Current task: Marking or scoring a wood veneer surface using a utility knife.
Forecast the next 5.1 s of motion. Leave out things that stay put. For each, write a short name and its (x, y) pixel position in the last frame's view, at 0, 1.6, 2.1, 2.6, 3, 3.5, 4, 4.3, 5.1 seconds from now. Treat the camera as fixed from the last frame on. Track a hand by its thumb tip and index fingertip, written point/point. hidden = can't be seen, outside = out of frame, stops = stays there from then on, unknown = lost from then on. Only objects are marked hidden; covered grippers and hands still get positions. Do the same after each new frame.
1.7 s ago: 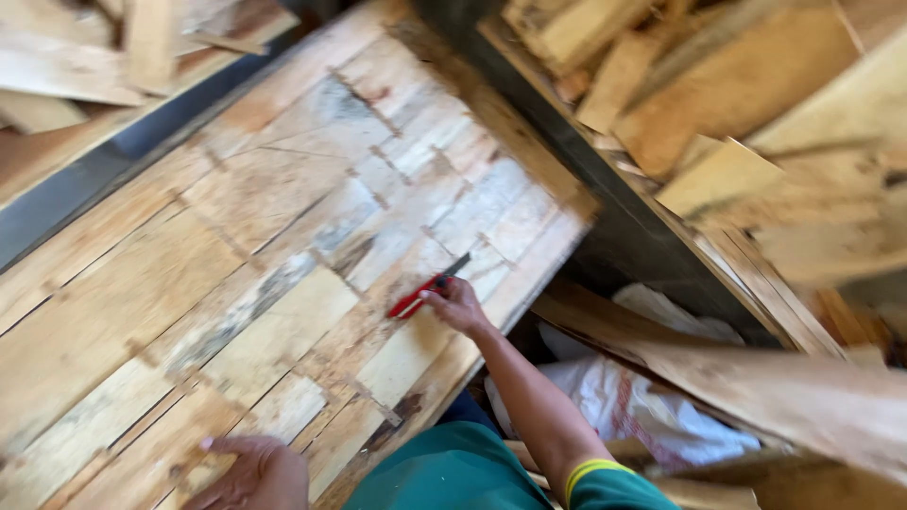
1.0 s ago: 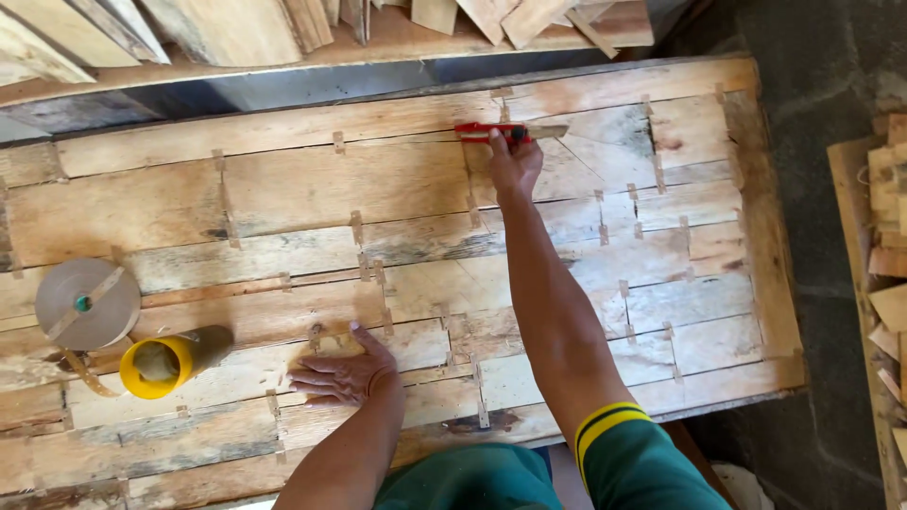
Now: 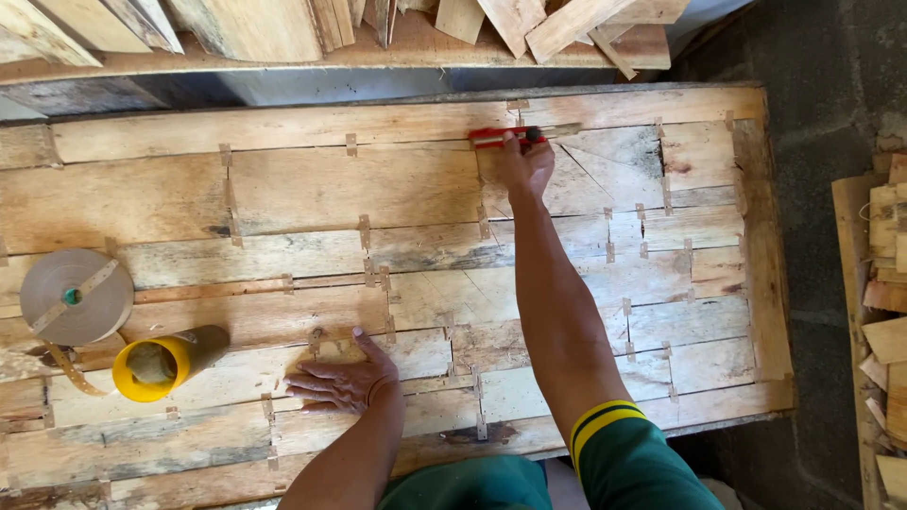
red utility knife: (520, 136) (486, 271) (497, 291) (477, 315) (541, 271) (524, 195) (525, 186) (536, 183) (541, 174)
right hand: (509, 131)/(519, 141) (477, 276)/(478, 275) (487, 299)/(488, 298) (466, 323)/(468, 323) (528, 270)/(528, 276) (510, 199)/(517, 201) (515, 194)/(521, 193) (521, 198)/(527, 197) (524, 168)/(535, 178)

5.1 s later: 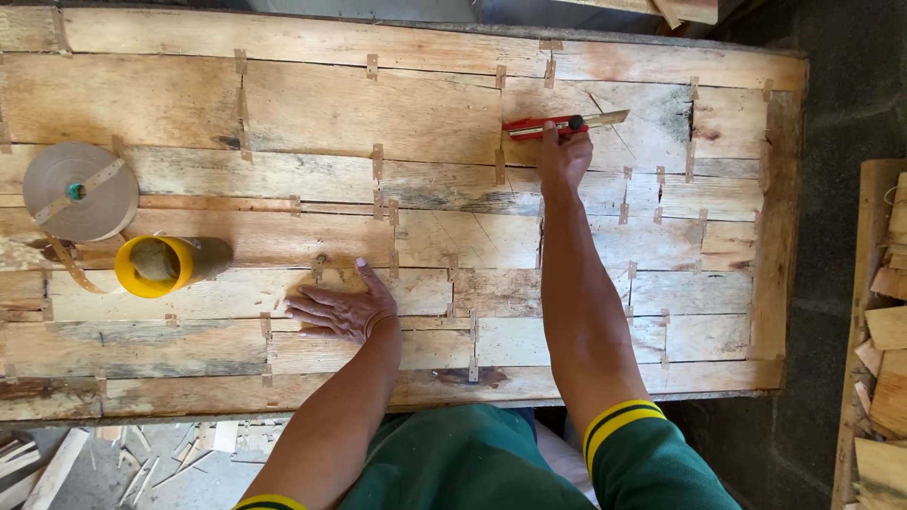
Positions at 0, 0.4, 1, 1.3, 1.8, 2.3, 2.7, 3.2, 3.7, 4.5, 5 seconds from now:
red utility knife: (564, 125) (562, 115) (536, 125) (559, 146) (606, 192) (584, 189) (585, 201) (591, 232) (588, 250) (599, 269) (589, 252)
left hand: (358, 253)/(295, 286) (357, 253)/(295, 287) (359, 253)/(296, 287) (358, 253)/(295, 286) (356, 256)/(296, 284) (351, 262)/(296, 283) (354, 264)/(298, 281) (356, 266)/(301, 281) (361, 268)/(300, 277) (358, 289)/(309, 277) (454, 381)/(408, 346)
right hand: (548, 116)/(557, 128) (546, 114)/(555, 127) (527, 127)/(536, 133) (538, 154)/(546, 157) (585, 191)/(595, 193) (574, 192)/(583, 197) (572, 206)/(580, 205) (573, 235)/(579, 235) (577, 252)/(583, 251) (584, 262)/(594, 261) (584, 251)/(593, 250)

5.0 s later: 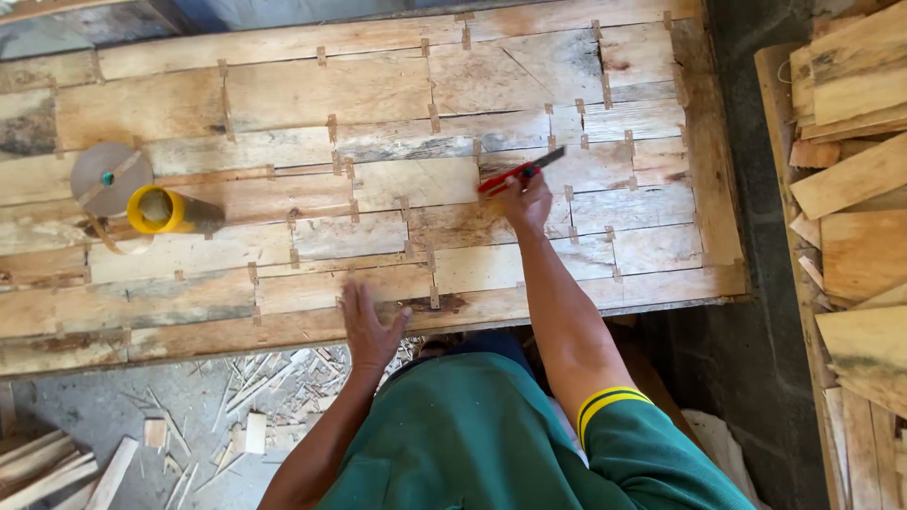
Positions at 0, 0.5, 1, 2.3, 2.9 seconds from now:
red utility knife: (520, 173) (583, 172) (624, 180) (487, 227) (465, 205)
left hand: (404, 307)/(357, 278) (434, 320)/(403, 283) (447, 326)/(412, 280) (450, 325)/(409, 282) (432, 346)/(408, 295)
right hand: (515, 173)/(523, 171) (571, 173)/(578, 172) (605, 177)/(614, 172) (480, 235)/(491, 229) (458, 212)/(467, 207)

